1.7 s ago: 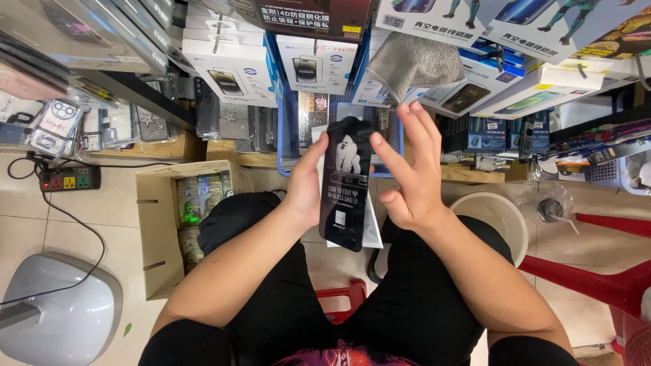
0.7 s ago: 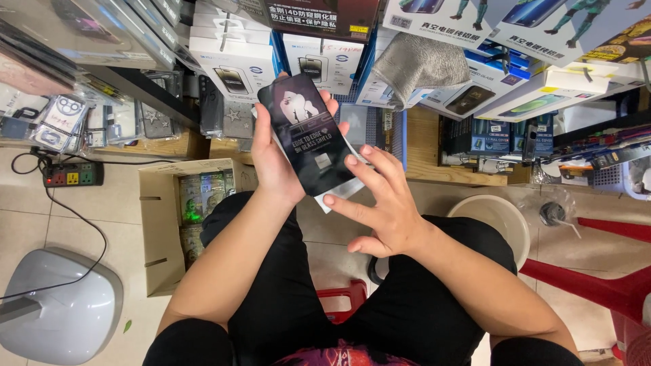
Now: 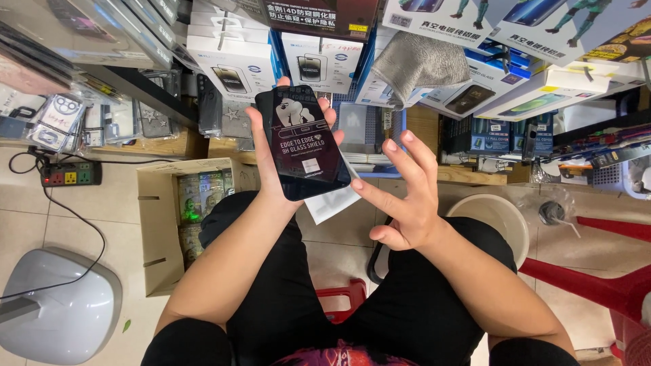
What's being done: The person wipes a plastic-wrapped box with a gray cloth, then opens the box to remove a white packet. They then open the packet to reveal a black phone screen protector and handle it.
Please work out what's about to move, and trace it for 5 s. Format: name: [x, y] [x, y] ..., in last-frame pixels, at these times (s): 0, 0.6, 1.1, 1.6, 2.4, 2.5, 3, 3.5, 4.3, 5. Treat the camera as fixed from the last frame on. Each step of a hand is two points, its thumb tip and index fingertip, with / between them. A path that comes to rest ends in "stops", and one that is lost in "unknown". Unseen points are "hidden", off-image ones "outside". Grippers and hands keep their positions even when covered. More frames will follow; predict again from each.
black phone screen protector: [302, 142] [326, 148] [332, 152] [365, 170] [382, 175] [399, 166] [420, 168] [418, 168] [416, 164] [414, 164]
white packet: [331, 201] [322, 194] [319, 184] [347, 180] [348, 157] [348, 167] [343, 164] [346, 168] [345, 172] [357, 158]
left hand: [250, 108]/[290, 81] [279, 107]/[317, 92] [309, 117]/[312, 92] [385, 195]/[367, 114] [361, 159]/[341, 104] [340, 142]/[345, 103] [341, 126]/[346, 148] [349, 131]/[348, 149] [359, 136]/[350, 153] [359, 155]/[355, 160]
right hand: [374, 242]/[353, 185] [364, 261]/[339, 209] [365, 262]/[336, 217] [387, 213]/[364, 163] [414, 145]/[378, 114] [441, 114]/[378, 119] [480, 124]/[406, 120] [469, 119]/[413, 135] [470, 120]/[397, 106] [462, 142]/[408, 108]

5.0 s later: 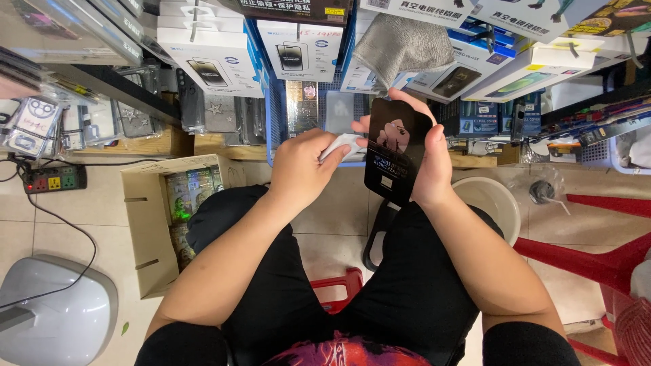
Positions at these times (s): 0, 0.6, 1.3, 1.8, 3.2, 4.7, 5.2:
black phone screen protector: [397, 150] [400, 149] [407, 143] [416, 119] [352, 141] hidden hidden
white packet: [341, 147] [343, 156] [336, 178] [341, 165] [332, 183] [343, 177] [322, 167]
left hand: [343, 144]/[339, 149] [344, 151]/[342, 154] [341, 149]/[349, 137] [344, 146]/[348, 144] [342, 147]/[340, 153] [359, 156]/[353, 152] [298, 106]/[304, 136]
right hand: [443, 125]/[389, 93] [444, 115]/[394, 86] [462, 103]/[414, 72] [485, 96]/[453, 82] [389, 125]/[374, 105] [358, 152]/[358, 135] [316, 218]/[322, 226]

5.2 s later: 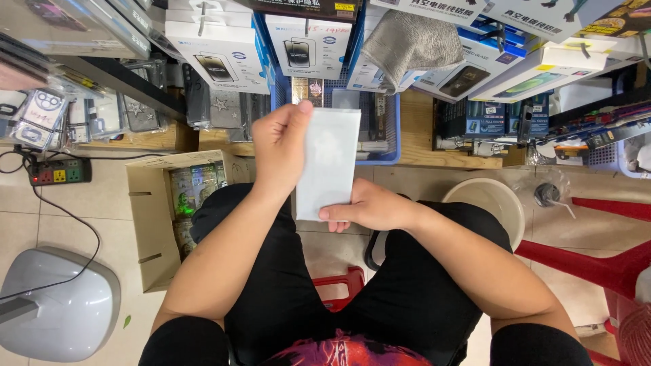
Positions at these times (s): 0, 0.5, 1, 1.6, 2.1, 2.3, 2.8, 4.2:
white packet: [328, 165] [355, 148] [366, 163] [325, 151] [351, 182] [356, 186] [323, 158] [354, 249]
left hand: [304, 103]/[310, 134] [338, 131]/[327, 150] [373, 156]/[347, 160] [296, 106]/[290, 135] [333, 132]/[331, 146] [358, 144]/[340, 149] [311, 99]/[312, 126] [372, 240]/[354, 222]
right hand: [320, 215]/[326, 224] [334, 165]/[335, 176] [402, 119]/[385, 136] [326, 203]/[332, 220] [347, 166]/[346, 180] [372, 148]/[367, 163] [333, 170]/[331, 174] [332, 111]/[342, 108]

